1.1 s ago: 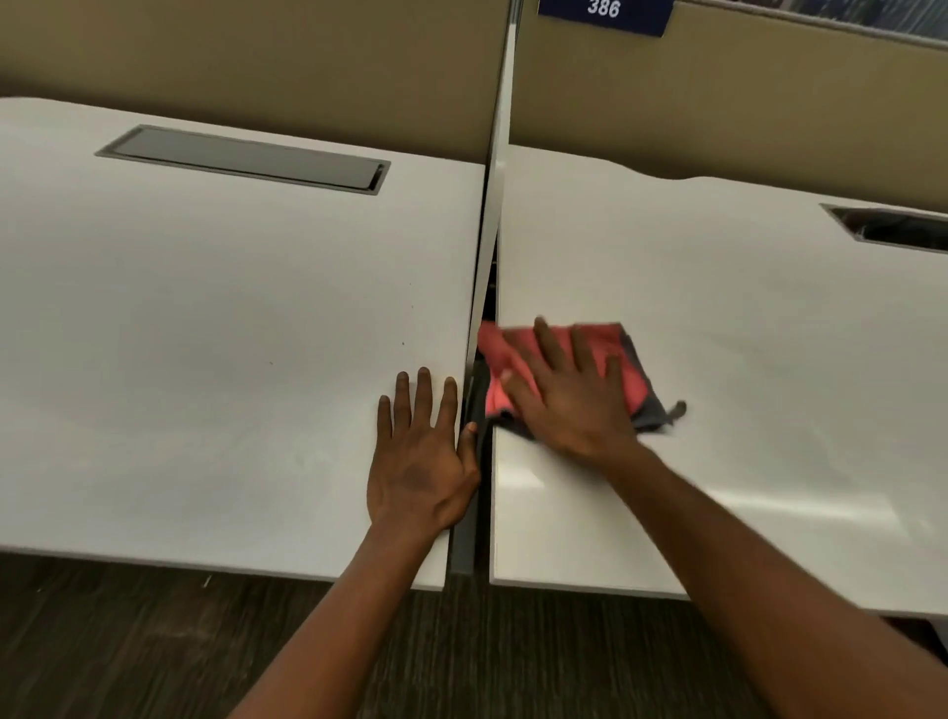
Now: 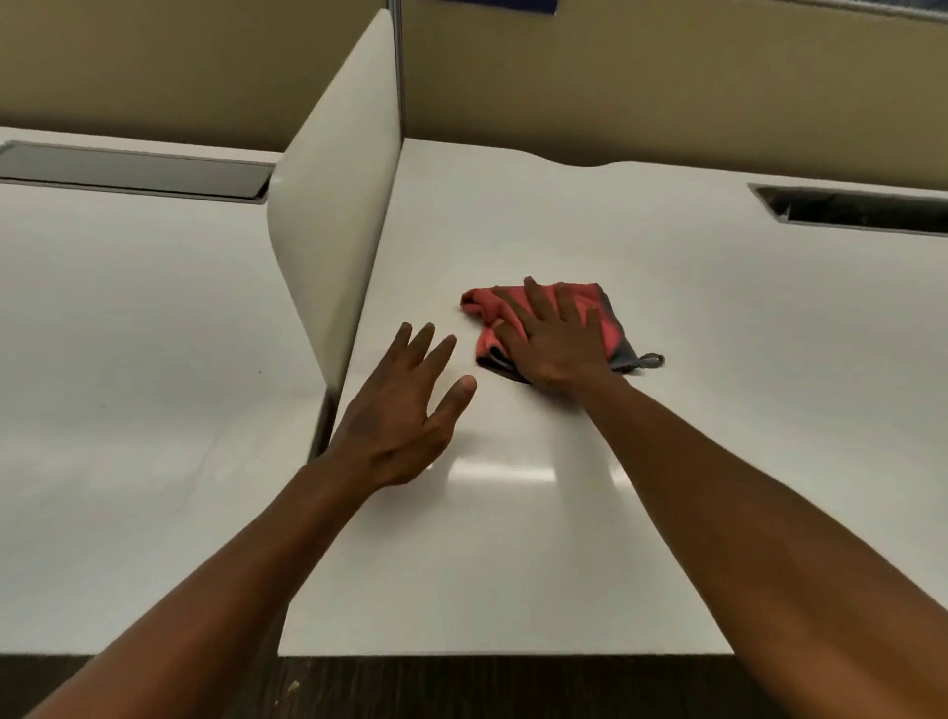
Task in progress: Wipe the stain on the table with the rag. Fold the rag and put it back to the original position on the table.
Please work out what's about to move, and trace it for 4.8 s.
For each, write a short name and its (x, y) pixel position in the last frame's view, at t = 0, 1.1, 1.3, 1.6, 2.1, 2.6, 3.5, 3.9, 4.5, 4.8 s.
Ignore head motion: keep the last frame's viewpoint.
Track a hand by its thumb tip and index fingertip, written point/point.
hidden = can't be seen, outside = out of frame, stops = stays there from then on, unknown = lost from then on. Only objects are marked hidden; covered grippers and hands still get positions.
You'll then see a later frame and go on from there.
red rag with gray trim: (551, 329) (671, 471) (665, 575) (488, 475) (690, 532) (415, 450) (432, 583) (423, 568) (413, 544) (417, 588)
left hand: (470, 378)/(452, 329) (531, 501)/(476, 416) (514, 582)/(451, 475) (434, 518)/(384, 436) (388, 553)/(363, 460) (339, 521)/(325, 440) (337, 716)/(359, 597) (344, 694)/(380, 589) (262, 463)/(311, 422) outside/(327, 705)
right hand: (503, 324)/(504, 288) (607, 493)/(603, 430) (579, 594)/(570, 510) (400, 504)/(405, 430) (615, 513)/(634, 448) (329, 475)/(354, 398) (445, 693)/(421, 606) (466, 603)/(443, 543) (539, 421)/(503, 401) (575, 623)/(547, 597)

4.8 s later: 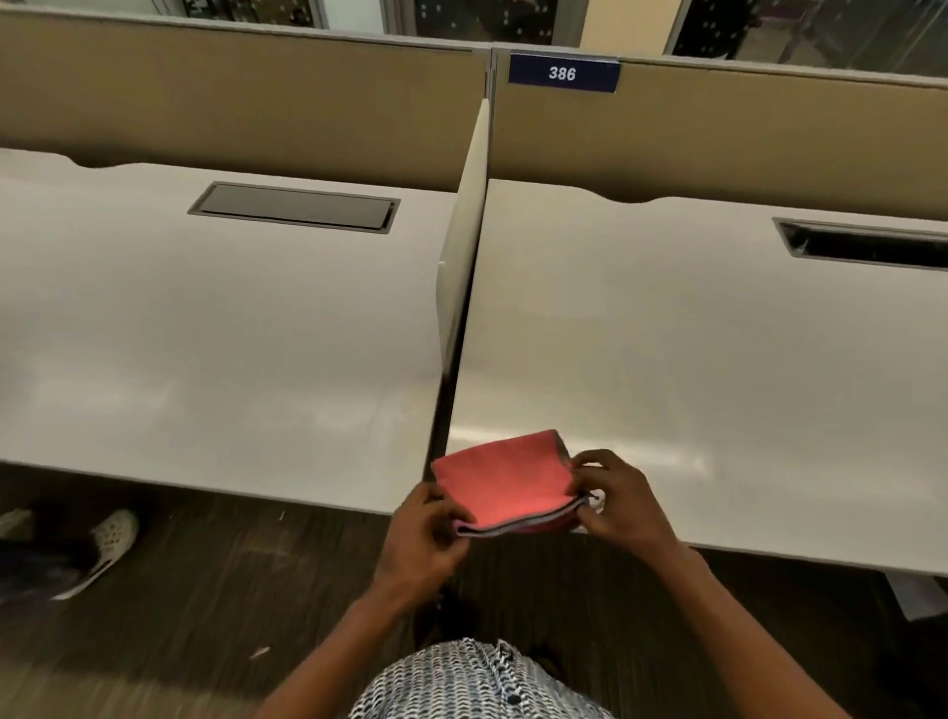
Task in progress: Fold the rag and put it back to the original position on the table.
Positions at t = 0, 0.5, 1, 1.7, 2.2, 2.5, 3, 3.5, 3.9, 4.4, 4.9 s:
red rag with gray trim: (508, 483) (509, 489) (503, 491) (521, 436) (507, 419) (510, 389) (577, 336) (573, 270) (545, 181) (530, 210) (536, 189)
left hand: (465, 540)/(471, 523) (484, 552)/(469, 538) (482, 539)/(486, 549) (467, 418)/(478, 425) (457, 396)/(467, 392) (443, 357)/(463, 378) (529, 318)/(521, 291) (525, 257)/(518, 249) (508, 177)/(516, 166) (505, 203)/(491, 200) (509, 182)/(500, 171)
right hand: (587, 511)/(573, 496) (584, 534)/(575, 514) (568, 555)/(550, 506) (580, 425)/(582, 433) (549, 418)/(561, 395) (570, 391)/(582, 354) (625, 331)/(636, 318) (612, 251)/(607, 235) (576, 189)/(577, 169) (556, 206)/(564, 208) (555, 201)/(561, 188)

